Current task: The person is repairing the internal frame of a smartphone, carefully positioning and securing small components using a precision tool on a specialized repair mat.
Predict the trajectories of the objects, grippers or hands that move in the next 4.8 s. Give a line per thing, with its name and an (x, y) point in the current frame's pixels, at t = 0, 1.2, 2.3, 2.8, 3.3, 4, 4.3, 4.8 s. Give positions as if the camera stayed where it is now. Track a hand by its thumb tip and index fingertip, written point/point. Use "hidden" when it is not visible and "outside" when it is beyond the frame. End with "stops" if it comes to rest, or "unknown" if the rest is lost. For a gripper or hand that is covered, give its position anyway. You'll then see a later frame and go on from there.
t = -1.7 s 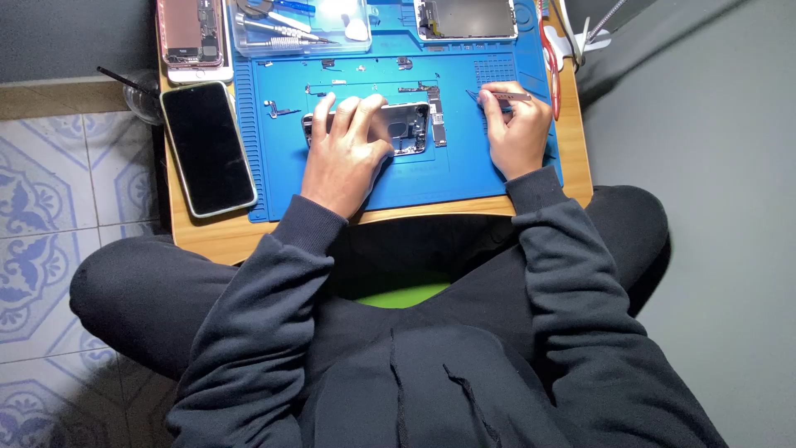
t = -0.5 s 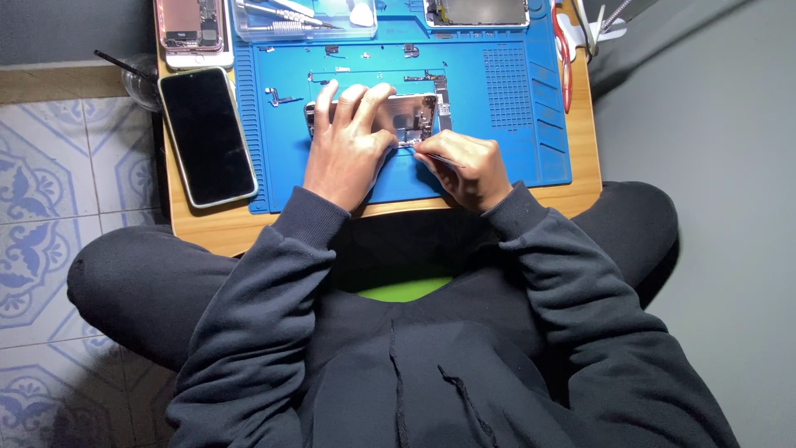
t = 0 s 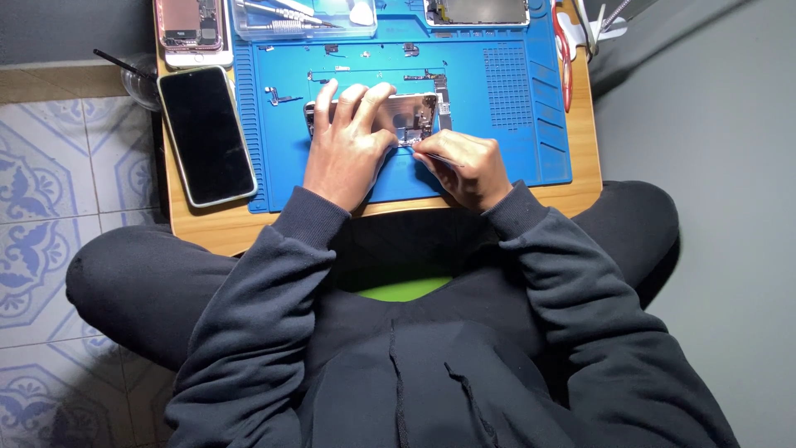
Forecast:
metal tweezers: (435, 156) (529, 60) (520, 66) (519, 76) stops
small blue screwdriver: outside outside outside outside outside (437, 121) (425, 128) (416, 127)
right hand: (415, 154)/(415, 150) (541, 66)/(522, 48) (519, 77)/(519, 63) outside outside (430, 123)/(445, 99) (416, 135)/(428, 119) (413, 145)/(424, 115)

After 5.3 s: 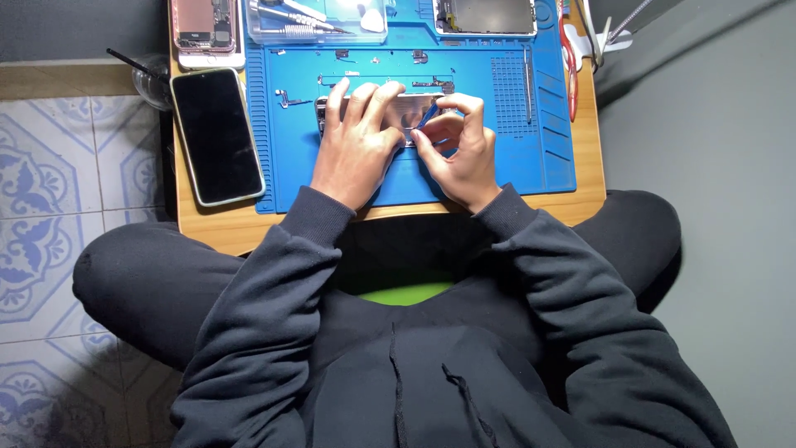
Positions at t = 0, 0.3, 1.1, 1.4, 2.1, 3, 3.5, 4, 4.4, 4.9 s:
small blue screwdriver: (425, 118) (425, 118) (420, 116) (417, 115) (412, 105) hidden hidden hidden (409, 105) (413, 105)
left hand: (397, 135)/(391, 143) (395, 135)/(393, 140) (398, 132)/(389, 137) (400, 130)/(396, 126) (398, 129)/(395, 134) (396, 130)/(395, 135) (395, 129)/(395, 132) (394, 131)/(391, 139) (392, 131)/(393, 135) (390, 130)/(396, 127)
right hand: (413, 134)/(440, 106) (414, 134)/(439, 106) (409, 134)/(429, 105) (413, 124)/(423, 106) (410, 111)/(413, 100) (409, 106)/(411, 104) (414, 105)/(416, 102) (409, 105)/(415, 102) stops

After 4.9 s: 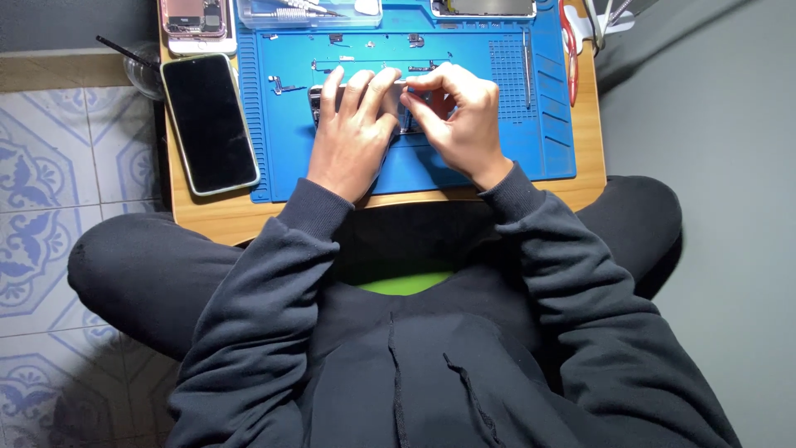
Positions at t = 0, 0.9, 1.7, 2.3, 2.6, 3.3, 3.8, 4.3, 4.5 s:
small blue screwdriver: (407, 90) (477, 103) (454, 112) (453, 111) (451, 113) (452, 111) (454, 116) (484, 90) (502, 74)
left hand: (386, 118)/(391, 115) (395, 128)/(400, 128) (393, 122)/(406, 120) (387, 129)/(401, 120) (389, 124)/(387, 125) (390, 126)/(394, 133) (377, 124)/(374, 128) (375, 127)/(375, 124) (381, 127)/(381, 129)
right hand: (402, 93)/(411, 90) (483, 81)/(484, 68) (437, 111)/(439, 113) (439, 116)/(444, 117) (439, 117)/(446, 116) (439, 117)/(444, 119) (437, 121)/(445, 120) (440, 119)/(444, 104) (495, 76)/(477, 58)

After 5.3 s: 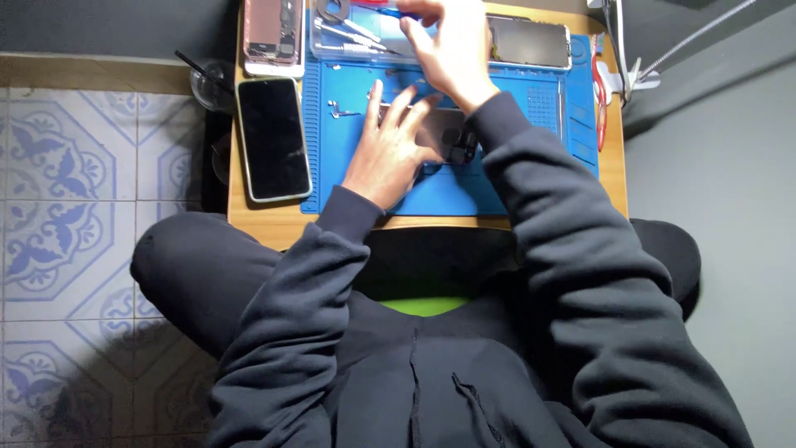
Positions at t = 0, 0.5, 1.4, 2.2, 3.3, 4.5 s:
metal tweezers: (561, 109) (561, 109) hidden (605, 84) (590, 99) (559, 114)
small blue screwdriver: (393, 14) (368, 22) stops
right hand: (403, 20)/(403, 7) (377, 22)/(377, 16) (559, 100)/(563, 91) (577, 80)/(583, 92) (562, 94)/(563, 102) (533, 111)/(535, 117)

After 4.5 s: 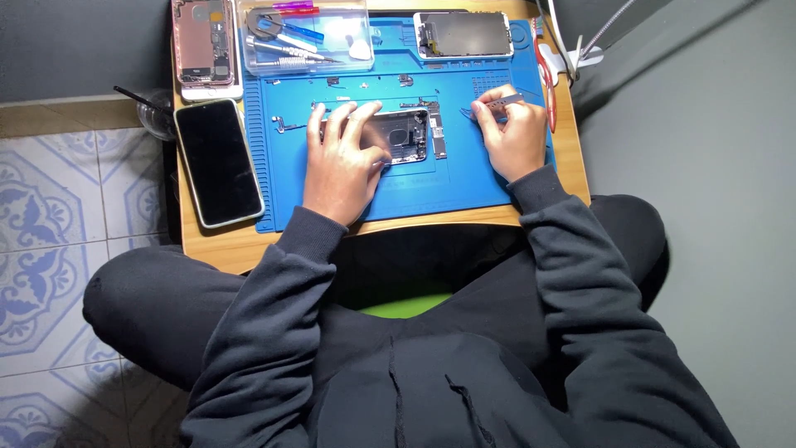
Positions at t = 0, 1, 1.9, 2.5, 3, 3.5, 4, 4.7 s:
metal tweezers: (498, 102) (497, 106) (509, 99) (503, 101) (504, 101) (468, 139) (430, 163) (426, 163)
right hand: (477, 102)/(481, 107) (478, 95)/(474, 102) (485, 98)/(485, 103) (481, 101)/(480, 104) (481, 99)/(480, 104) (435, 139)/(439, 139) (409, 158)/(408, 161) (407, 161)/(406, 163)

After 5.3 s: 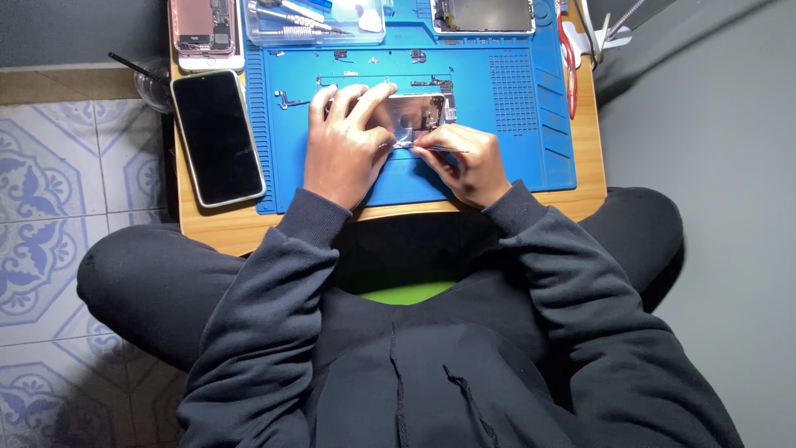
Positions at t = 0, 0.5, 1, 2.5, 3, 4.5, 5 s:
metal tweezers: (438, 148) (437, 145) (438, 148) (535, 73) (526, 72) stops
small blue screwdriver: (311, 5) (311, 5) (311, 5) (311, 5) (311, 5) hidden (435, 111)
right hand: (416, 146)/(416, 147) (416, 148)/(418, 143) (414, 150)/(418, 145) (532, 69)/(533, 55) (525, 75)/(530, 59) unknown

